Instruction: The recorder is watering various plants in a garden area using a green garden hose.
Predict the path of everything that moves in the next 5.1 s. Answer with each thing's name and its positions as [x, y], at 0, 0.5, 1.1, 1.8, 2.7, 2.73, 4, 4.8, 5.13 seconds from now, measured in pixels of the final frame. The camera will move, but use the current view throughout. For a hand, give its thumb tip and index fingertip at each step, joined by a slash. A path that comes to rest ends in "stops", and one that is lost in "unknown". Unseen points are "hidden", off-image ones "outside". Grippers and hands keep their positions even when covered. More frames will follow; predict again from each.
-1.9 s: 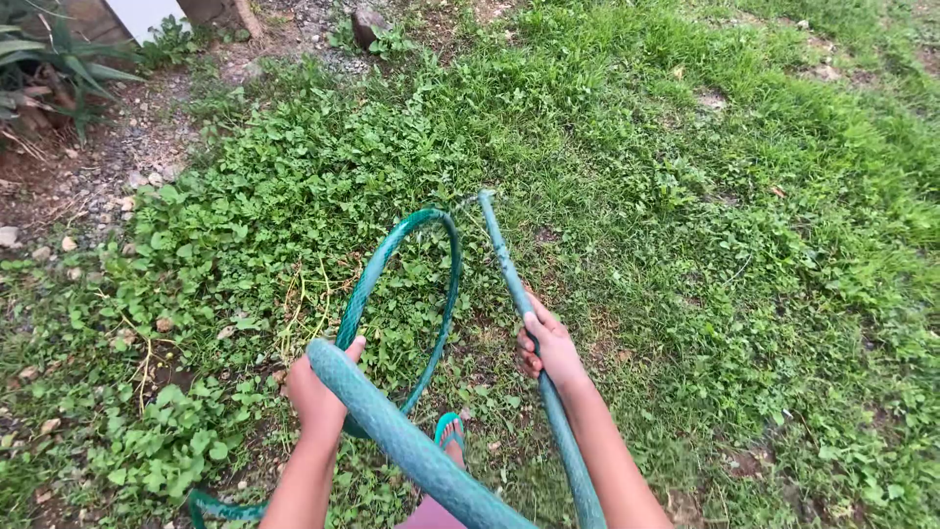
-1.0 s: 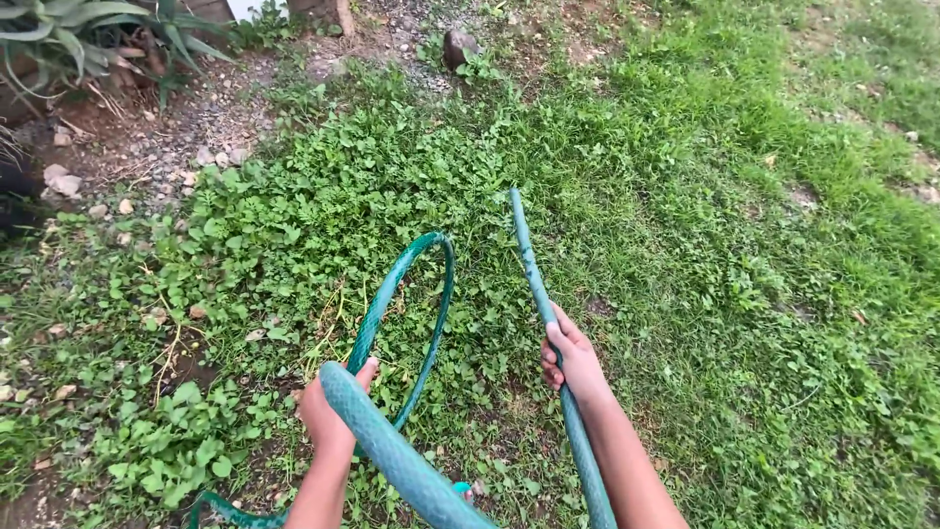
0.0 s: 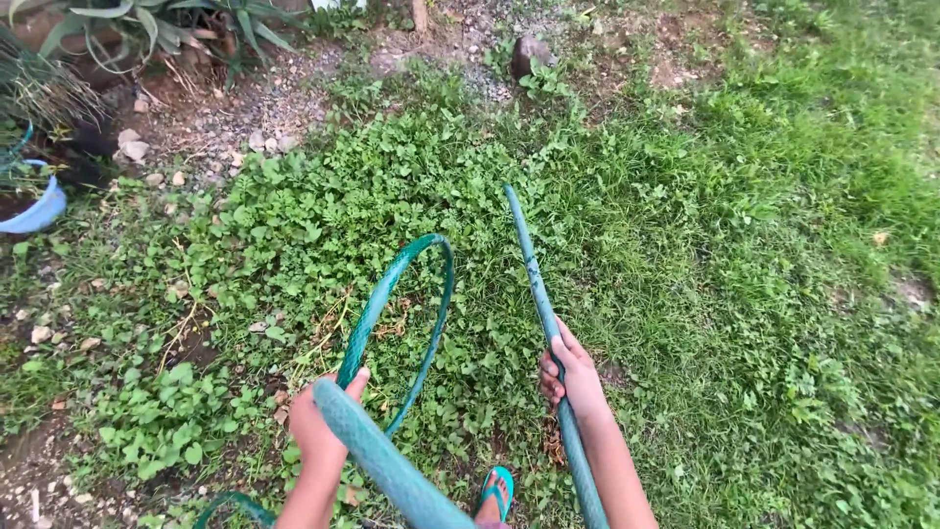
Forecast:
green garden hose: [382, 460] [418, 418] [419, 378] [462, 311] [402, 309] [395, 310] [306, 320] [341, 316] [364, 328]
left hand: [365, 374]/[353, 389] [395, 338]/[387, 359] [391, 299]/[381, 318] [444, 269]/[434, 281] [374, 266]/[371, 284] [369, 269]/[364, 289] [341, 268]/[339, 284] [356, 273]/[345, 295] [382, 290]/[368, 317]
right hand: [554, 340]/[549, 313] [577, 311]/[571, 290] [542, 277]/[533, 273] [464, 198]/[469, 193] [490, 228]/[491, 215] [490, 226]/[491, 213] [417, 198]/[414, 181] [470, 210]/[470, 193] [506, 250]/[511, 234]

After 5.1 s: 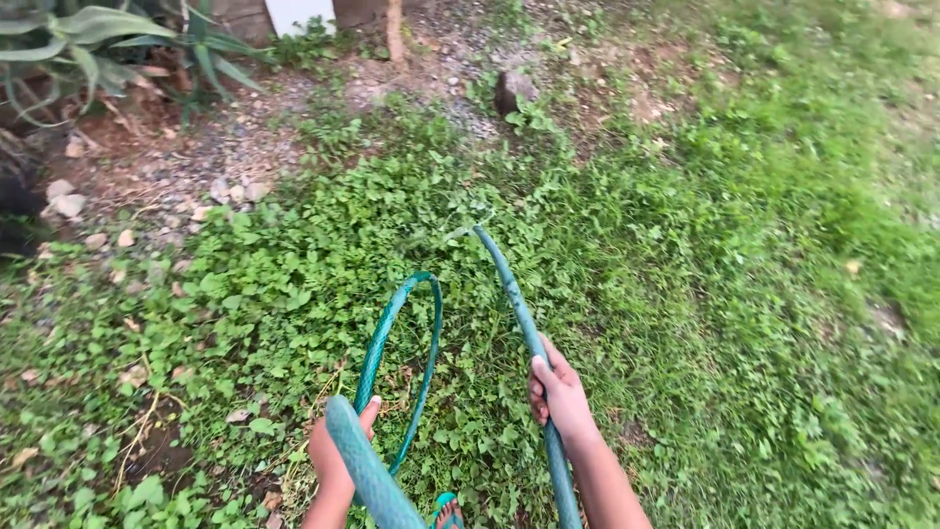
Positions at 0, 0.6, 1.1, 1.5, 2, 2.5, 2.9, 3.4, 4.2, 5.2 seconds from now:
green garden hose: [364, 467] [458, 461] [518, 445] [559, 457] [569, 450] [569, 443] [562, 448] [546, 464] [550, 465] [639, 514]
left hand: [380, 403]/[364, 438] [460, 387]/[438, 411] [533, 379]/[509, 398] [566, 399]/[541, 414] [585, 382]/[556, 398] [581, 380]/[550, 397] [575, 381]/[548, 398] [567, 387]/[536, 403] [578, 399]/[546, 408] [690, 429]/[653, 436]
right hand: [535, 360]/[535, 332] [679, 419]/[682, 388] [804, 449]/[809, 418] [820, 500]/[823, 474] [835, 523]/[838, 491] [861, 516]/[867, 488] [840, 510]/[853, 482] [781, 503]/[797, 477] outside/[793, 511] outside

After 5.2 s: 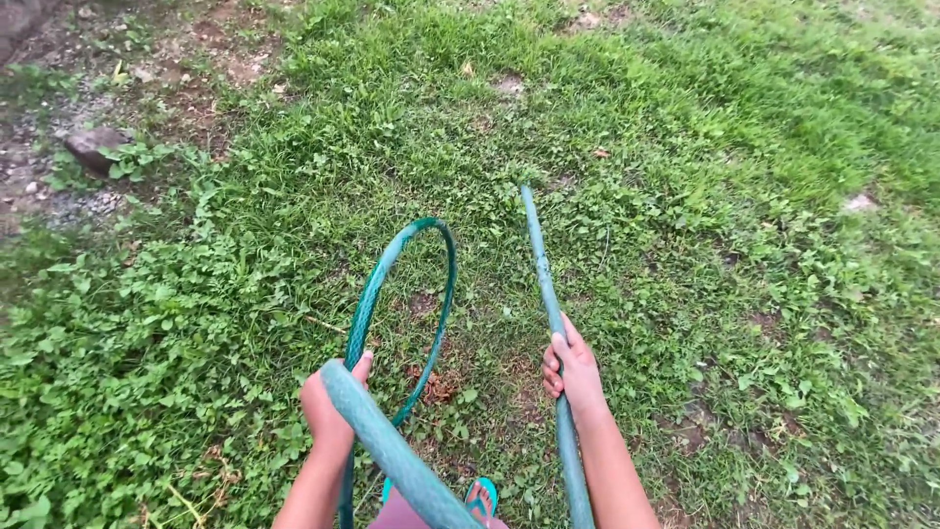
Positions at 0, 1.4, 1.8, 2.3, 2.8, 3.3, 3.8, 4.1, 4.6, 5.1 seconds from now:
green garden hose: [391, 450] [371, 374] [361, 370] [372, 310] [419, 267] [402, 248] [392, 214] [380, 203] [380, 176] [391, 125]
left hand: [369, 356]/[359, 386] [364, 286]/[357, 314] [354, 264]/[346, 285] [351, 211]/[346, 234] [384, 170]/[378, 193] [374, 153]/[368, 177] [366, 138]/[361, 155] [355, 132]/[347, 146] [354, 112]/[352, 133] [361, 72]/[357, 88]
right hand: [555, 337]/[557, 310] [441, 268]/[447, 244] [420, 252]/[427, 230] [433, 197]/[435, 179] [468, 172]/[468, 158] [467, 160]/[470, 147] [454, 129]/[458, 119] [449, 115]/[452, 106] [435, 84]/[440, 75] [435, 47]/[437, 39]

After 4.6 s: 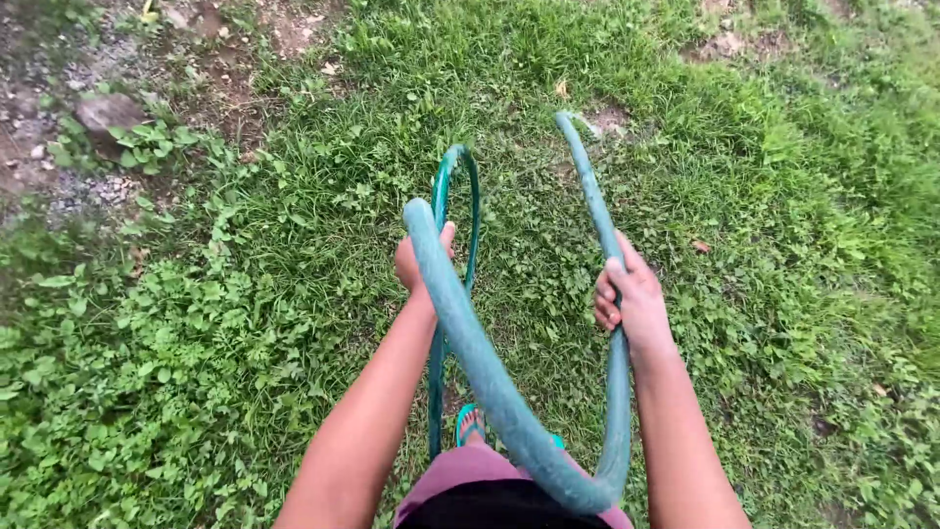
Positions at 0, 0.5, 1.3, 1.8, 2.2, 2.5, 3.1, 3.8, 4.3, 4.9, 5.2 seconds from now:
green garden hose: [482, 367] [512, 283] [513, 257] [505, 260] [497, 265] [419, 274] [413, 216] [418, 234] [383, 273] [395, 280] [394, 282]
left hand: [453, 228]/[444, 254] [478, 172]/[466, 194] [494, 147]/[475, 165] [483, 146]/[471, 169] [449, 165]/[433, 186] [398, 221]/[386, 244] [367, 124]/[365, 151] [383, 176]/[383, 202] [346, 211]/[347, 232] [346, 219]/[348, 239] [342, 225]/[336, 244]
right hand: [609, 263]/[613, 230] [619, 189]/[619, 160] [598, 157]/[594, 131] [606, 151]/[604, 124] [599, 142]/[592, 121] [586, 155]/[578, 140] [538, 118]/[533, 107] [548, 120]/[540, 110] [509, 124]/[498, 118] [493, 112]/[483, 106] [493, 126]/[482, 118]

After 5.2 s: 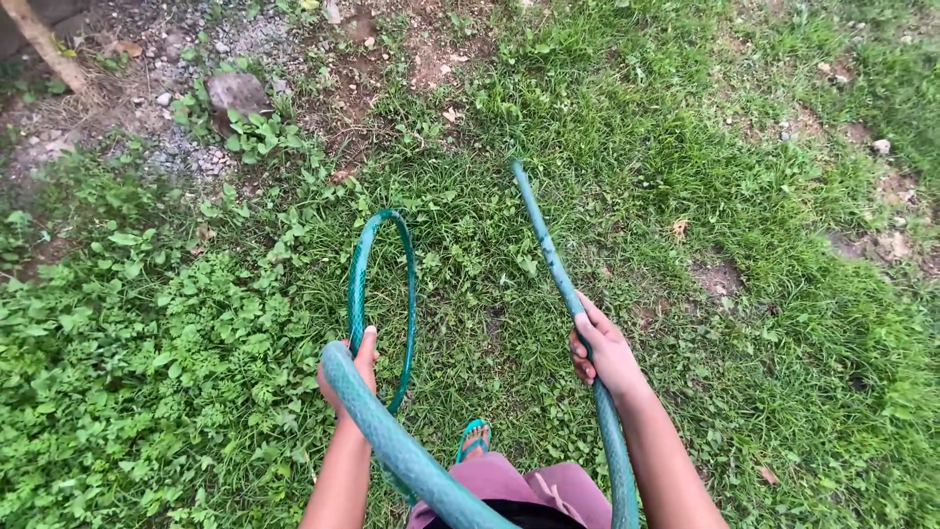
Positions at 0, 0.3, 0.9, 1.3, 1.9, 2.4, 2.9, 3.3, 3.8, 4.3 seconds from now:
green garden hose: [391, 442] [381, 429] [419, 403] [475, 380] [561, 327] [525, 356] [483, 350] [392, 381] [396, 374] [384, 329]
left hand: [372, 332]/[357, 347] [368, 333]/[362, 353] [397, 333]/[388, 354] [436, 299]/[428, 329] [542, 254]/[520, 235] [538, 318]/[536, 312] [460, 280]/[453, 290] [368, 325]/[366, 340] [375, 320]/[376, 340] [386, 278]/[377, 292]
right hand: [577, 317]/[570, 290] [582, 318]/[577, 292] [597, 281]/[586, 259] [608, 272]/[599, 248] [546, 208]/[534, 206] [570, 154]/[554, 157] [582, 204]/[583, 176] [573, 243]/[563, 225] [530, 239]/[517, 220] [557, 232]/[553, 213]

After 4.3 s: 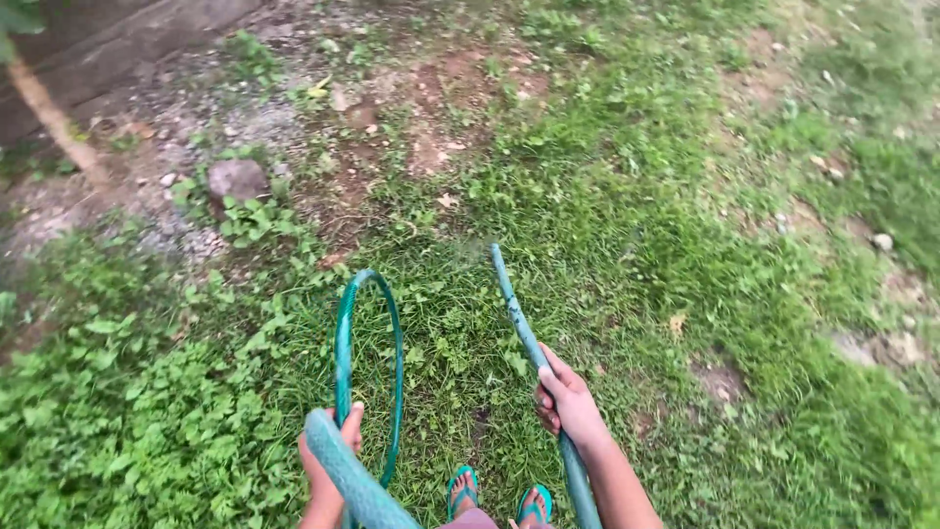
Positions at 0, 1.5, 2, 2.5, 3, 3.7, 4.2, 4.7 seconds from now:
green garden hose: [350, 476] [509, 483] [529, 483] [537, 442] [532, 406] [497, 384] [491, 389] [500, 392]
left hand: [359, 406]/[349, 420] [519, 397]/[499, 392] [531, 393]/[508, 412] [527, 367]/[509, 387] [525, 328]/[507, 333] [502, 325]/[493, 334] stops
right hand: [545, 369]/[542, 341] [779, 476]/[787, 444] [777, 495]/[783, 466] [769, 423]/[774, 397] [717, 330]/[719, 309] [679, 269]/[679, 248] [644, 262]/[642, 239] [643, 272]/[639, 252]

